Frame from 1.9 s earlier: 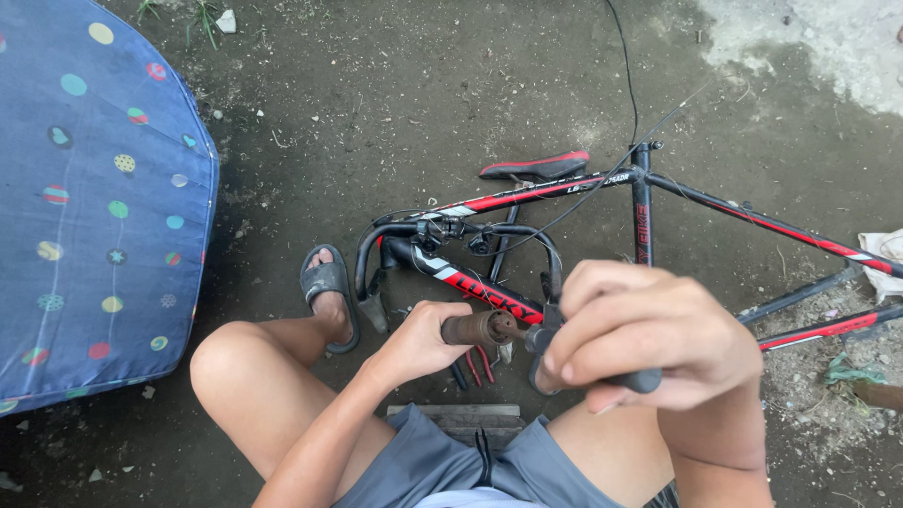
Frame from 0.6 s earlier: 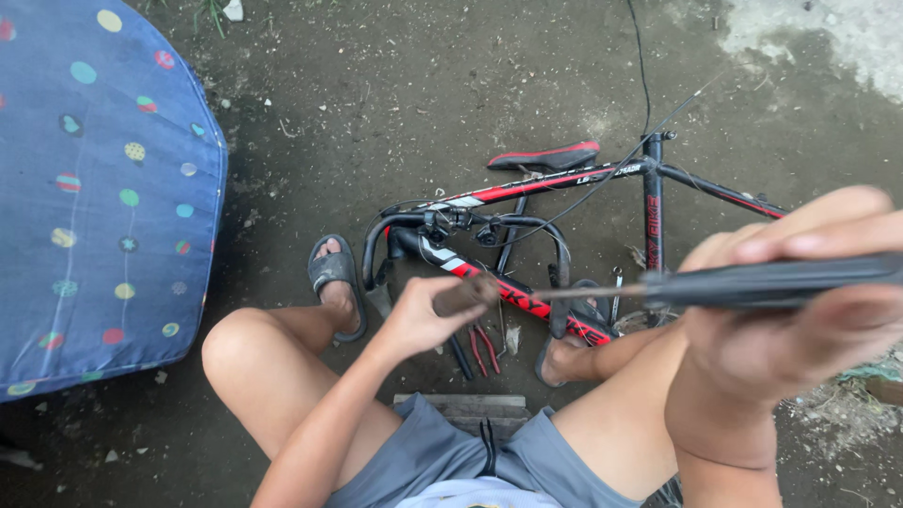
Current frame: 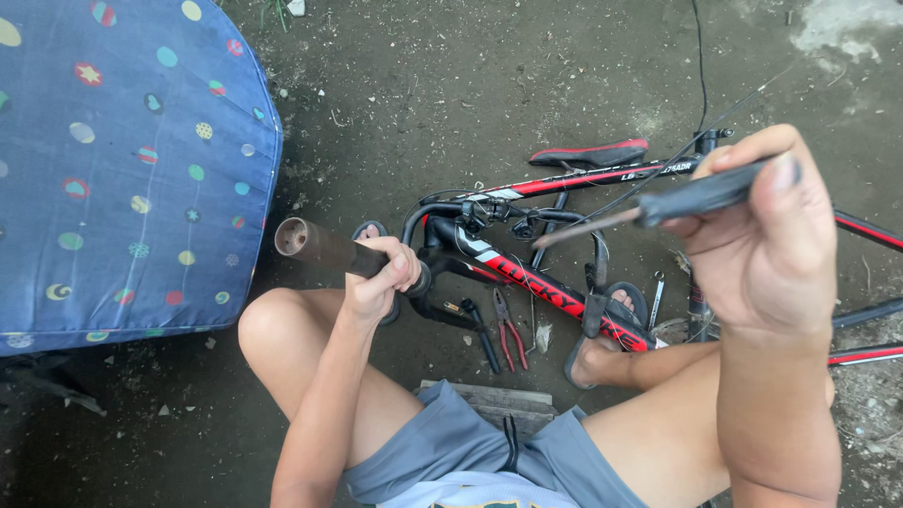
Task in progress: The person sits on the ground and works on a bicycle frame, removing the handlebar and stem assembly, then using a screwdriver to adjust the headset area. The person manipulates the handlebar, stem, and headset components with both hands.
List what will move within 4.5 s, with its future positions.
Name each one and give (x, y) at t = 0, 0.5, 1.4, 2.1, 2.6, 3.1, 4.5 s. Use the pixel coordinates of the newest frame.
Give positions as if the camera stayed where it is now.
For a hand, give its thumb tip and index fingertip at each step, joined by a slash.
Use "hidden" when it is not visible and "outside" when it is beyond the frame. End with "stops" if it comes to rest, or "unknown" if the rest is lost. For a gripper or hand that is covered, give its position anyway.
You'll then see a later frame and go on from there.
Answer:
black bicycle fork with rusty steerer tube: (401, 272) (449, 298) (476, 312) stops
black-handled screwdriver: (670, 206) (593, 289) (576, 310) (576, 294) (583, 318) (587, 308) (579, 300)
left hand: (405, 261)/(394, 278) (489, 311)/(484, 300) (498, 328)/(487, 319) stops
right hand: (782, 170)/(737, 193) (647, 293)/(679, 248) (597, 338)/(629, 276) (587, 310)/(611, 257) (630, 370)/(641, 313) (621, 337)/(619, 285) (581, 343)/(598, 285)

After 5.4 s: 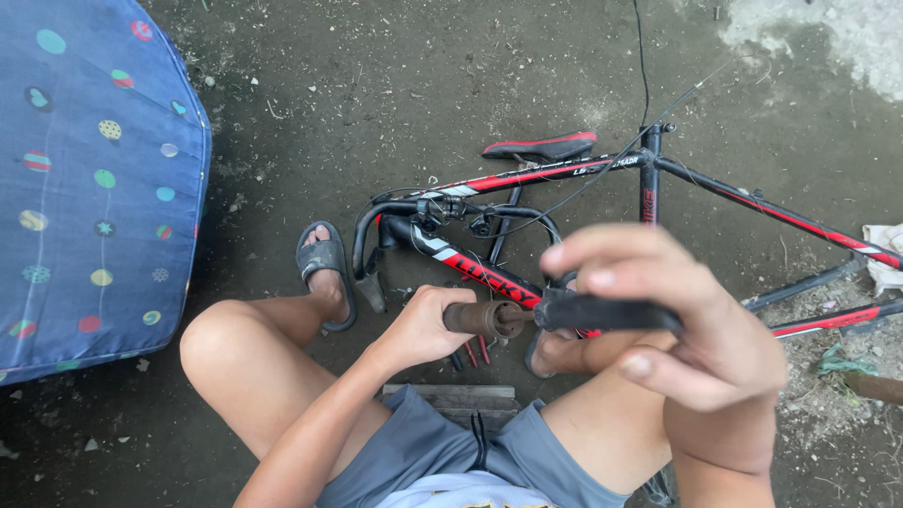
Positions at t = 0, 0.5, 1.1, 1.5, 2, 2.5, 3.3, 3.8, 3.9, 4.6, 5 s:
black bicycle fork with rusty steerer tube: (457, 317) (458, 314) (455, 313) (457, 318) (458, 322) (460, 322) (458, 326) (458, 324) (460, 327) (456, 319) (428, 271)
black-handled screwdriver: (581, 313) (583, 309) (576, 299) (582, 315) (594, 325) (595, 317) (581, 329) (585, 324) (577, 305) (589, 313) (724, 134)
left hand: (477, 338)/(469, 320) (479, 332)/(470, 318) (479, 329)/(473, 316) (477, 337)/(473, 319) (479, 339)/(472, 324) (482, 341)/(468, 327) (476, 345)/(476, 332) (477, 343)/(476, 331) (479, 345)/(480, 336) (479, 339)/(474, 322) (462, 276)/(444, 278)
right hand: (623, 350)/(609, 285) (609, 361)/(619, 275) (606, 336)/(621, 268) (606, 343)/(610, 282) (655, 366)/(612, 301) (657, 359)/(618, 287) (627, 374)/(632, 304) (590, 368)/(606, 282) (577, 350)/(611, 244) (609, 360)/(614, 282) (795, 148)/(766, 157)

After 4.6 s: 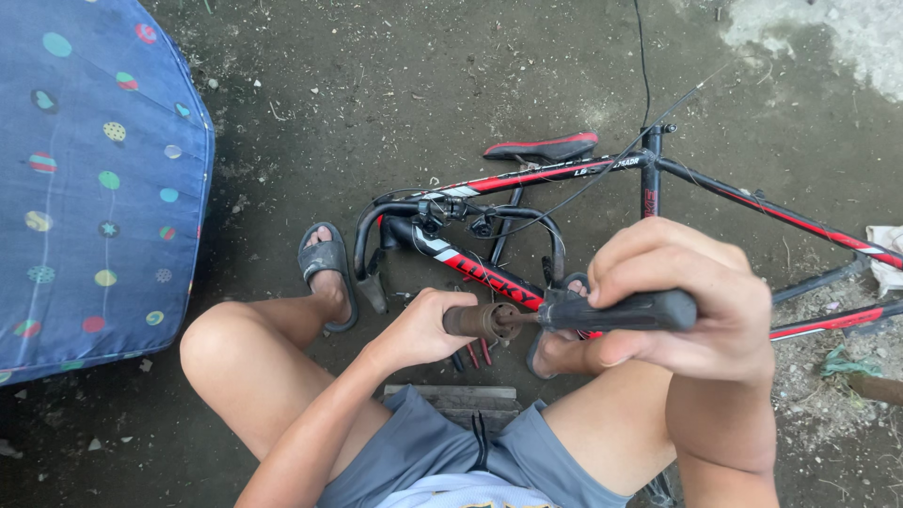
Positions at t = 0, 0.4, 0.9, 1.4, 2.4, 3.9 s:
black bicycle fork with rusty steerer tube: (456, 320) (428, 272) (411, 263) (407, 293) (382, 243) (360, 242)
black-handled screwdriver: (584, 313) (719, 132) (555, 184) (505, 276) (498, 279) (473, 301)
left hand: (478, 340)/(473, 323) (461, 277)/(444, 279) (445, 255)/(431, 271) (416, 341)/(401, 331) (384, 331)/(427, 233) (351, 293)/(410, 218)
right hand: (604, 361)/(609, 282) (791, 146)/(762, 154) (560, 188)/(552, 191) (468, 314)/(468, 268) (452, 305)/(474, 288) (493, 328)/(516, 303)

